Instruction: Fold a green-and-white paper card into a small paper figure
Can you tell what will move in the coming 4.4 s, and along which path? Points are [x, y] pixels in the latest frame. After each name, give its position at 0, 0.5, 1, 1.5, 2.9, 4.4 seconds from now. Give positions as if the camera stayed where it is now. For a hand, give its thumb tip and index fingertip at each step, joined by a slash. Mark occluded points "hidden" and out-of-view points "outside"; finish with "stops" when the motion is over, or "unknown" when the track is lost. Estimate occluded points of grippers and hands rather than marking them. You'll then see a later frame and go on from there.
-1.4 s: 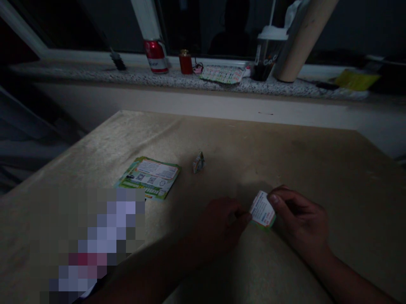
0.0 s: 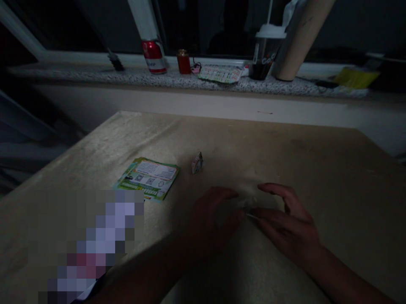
left hand: [240, 213]/[237, 197] [224, 211]/[245, 209] [236, 232]/[242, 234] [239, 241]/[245, 240] [238, 219]/[233, 222] [231, 211]/[229, 210]
right hand: [258, 214]/[253, 213] [258, 220]/[252, 226] [270, 224]/[254, 217] [256, 224]/[251, 220] [254, 224]/[247, 218] [255, 224]/[248, 218]

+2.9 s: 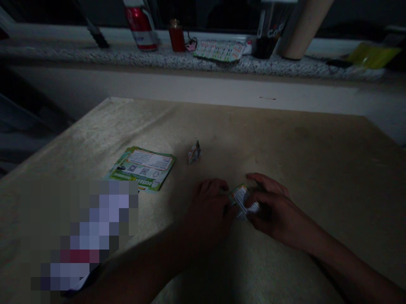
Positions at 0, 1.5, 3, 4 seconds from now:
left hand: [237, 209]/[232, 211] [230, 201]/[227, 200] [229, 199]/[227, 201] [239, 216]/[238, 219]
right hand: [253, 213]/[246, 208] [254, 214]/[247, 208] [256, 215]/[235, 201] [256, 214]/[234, 202]

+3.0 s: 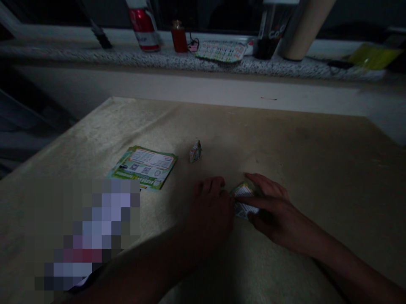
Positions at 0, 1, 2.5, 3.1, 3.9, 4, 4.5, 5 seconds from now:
left hand: [230, 199]/[228, 200] [239, 216]/[238, 218] [236, 211]/[234, 213] [242, 213]/[236, 209] [237, 213]/[236, 208] [236, 213]/[236, 208] [229, 210]/[236, 206] [220, 207]/[229, 193]
right hand: [257, 215]/[235, 201] [256, 214]/[235, 202] [255, 213]/[235, 201] [255, 213]/[235, 201] [252, 212]/[235, 201] [250, 213]/[235, 201] [250, 213]/[235, 202] [250, 212]/[240, 188]

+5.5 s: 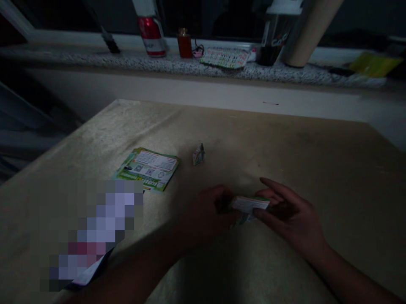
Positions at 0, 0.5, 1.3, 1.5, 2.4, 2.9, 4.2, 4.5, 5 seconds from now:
green-and-white paper card: [247, 207] [245, 205] [244, 202] [245, 203] [245, 199] [241, 197] [249, 198] [249, 198] [253, 198]
left hand: [240, 215]/[234, 208] [253, 219]/[252, 215] [254, 216]/[254, 216] [253, 217]/[253, 217] [251, 216]/[252, 215] [247, 215]/[243, 222] [250, 212]/[252, 205] [250, 215]/[250, 221] [242, 207]/[238, 204]
right hand: [256, 211]/[260, 183] [256, 214]/[256, 221] [252, 213]/[256, 226] [252, 213]/[255, 224] [255, 214]/[256, 226] [254, 217]/[258, 228] [254, 208]/[265, 226] [257, 206]/[255, 218] [261, 208]/[260, 212]

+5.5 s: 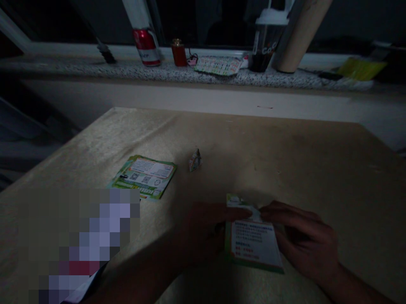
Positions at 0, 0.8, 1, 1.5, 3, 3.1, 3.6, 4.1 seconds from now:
green-and-white paper card: [252, 236] [250, 226] [248, 214] [244, 202] [246, 197] [247, 198] [245, 199] [246, 205]
left hand: [239, 227]/[255, 218] [242, 233]/[247, 231] [239, 224]/[240, 226] [240, 207]/[229, 217] [242, 204]/[219, 198] [242, 204]/[219, 198] [249, 213]/[230, 186] [252, 217]/[249, 205]
right hand: [269, 224]/[261, 222] [264, 236]/[259, 232] [263, 226]/[260, 234] [256, 209]/[262, 224] [258, 204]/[266, 220] [259, 204]/[268, 221] [255, 208]/[261, 220] [256, 214]/[264, 227]

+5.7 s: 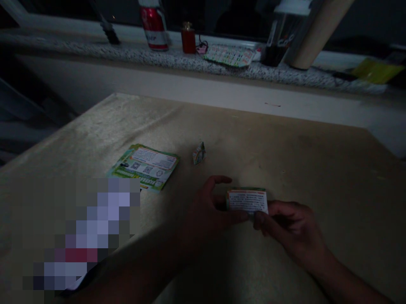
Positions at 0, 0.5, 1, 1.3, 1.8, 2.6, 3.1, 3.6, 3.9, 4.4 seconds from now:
green-and-white paper card: [247, 201] [281, 180] [252, 197] [250, 198] [242, 202] [239, 207] [244, 201] [244, 206] [244, 206] [243, 202]
left hand: [252, 216]/[230, 184] [228, 193]/[210, 176] [252, 214]/[240, 191] [250, 217]/[237, 193] [240, 214]/[251, 195] [238, 221]/[240, 222] [236, 222]/[245, 224] [234, 223]/[245, 225] [233, 225]/[243, 227] [238, 209]/[236, 210]
right hand: [255, 216]/[258, 230] [284, 197]/[285, 214] [260, 213]/[260, 227] [257, 219]/[258, 231] [255, 219]/[253, 227] [253, 213]/[249, 204] [252, 212]/[246, 202] [253, 215]/[247, 203] stops

